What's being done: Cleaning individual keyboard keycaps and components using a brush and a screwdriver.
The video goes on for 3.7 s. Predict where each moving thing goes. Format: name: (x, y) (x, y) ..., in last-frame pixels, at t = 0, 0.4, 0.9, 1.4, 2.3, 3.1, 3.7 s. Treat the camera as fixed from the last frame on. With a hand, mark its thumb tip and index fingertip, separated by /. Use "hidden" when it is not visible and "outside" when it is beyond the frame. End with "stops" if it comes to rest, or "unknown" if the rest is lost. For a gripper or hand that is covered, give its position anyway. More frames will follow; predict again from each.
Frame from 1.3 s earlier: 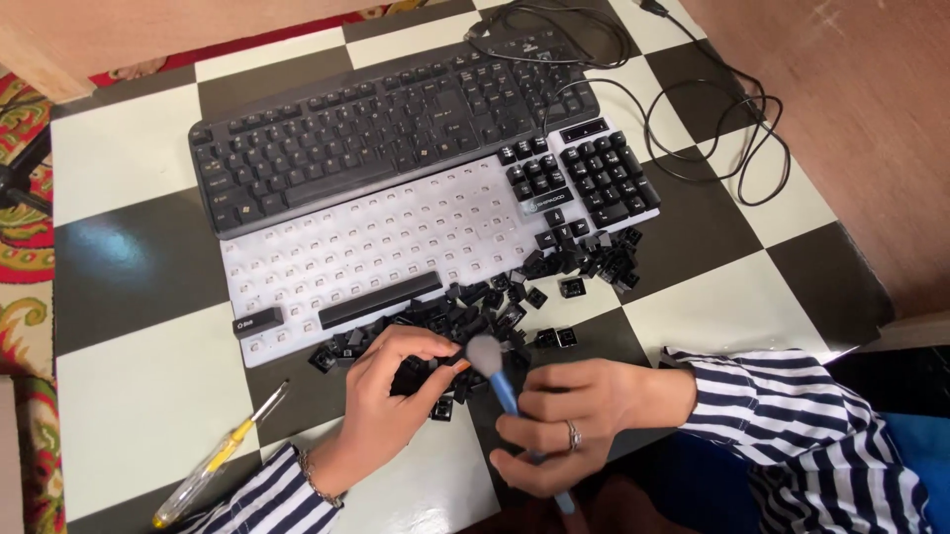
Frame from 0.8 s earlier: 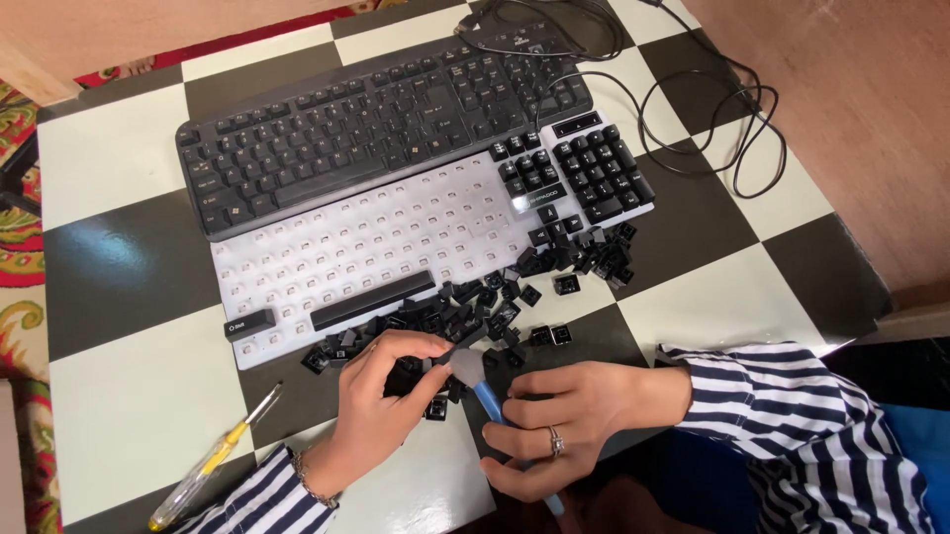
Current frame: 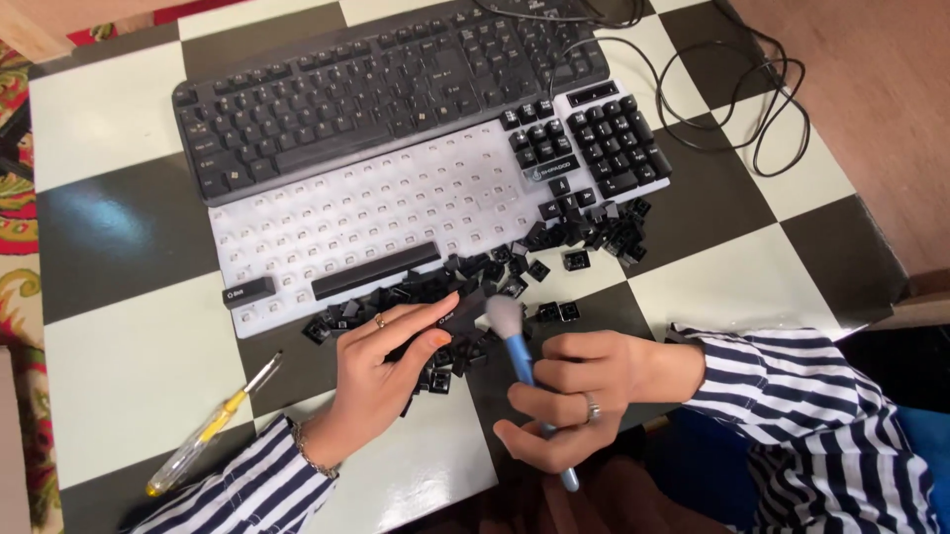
blue-handled makeup brush: (530, 386) (537, 379) (522, 394) (486, 358) (506, 347) (508, 353) (509, 359)
long black keycap: (453, 316) (459, 318) (451, 316) (440, 288) (446, 300) stops
left hand: (446, 334)/(451, 296) (446, 333)/(452, 296) (436, 327)/(448, 298) (430, 317)/(431, 293) (428, 322)/(440, 282) (434, 324)/(443, 279) (436, 327)/(445, 285)
right hand: (523, 407)/(506, 423) (509, 395)/(497, 409) (507, 409)/(489, 438) (494, 383)/(461, 407) (503, 381)/(483, 399) (509, 386)/(491, 404) (506, 375)/(490, 397)

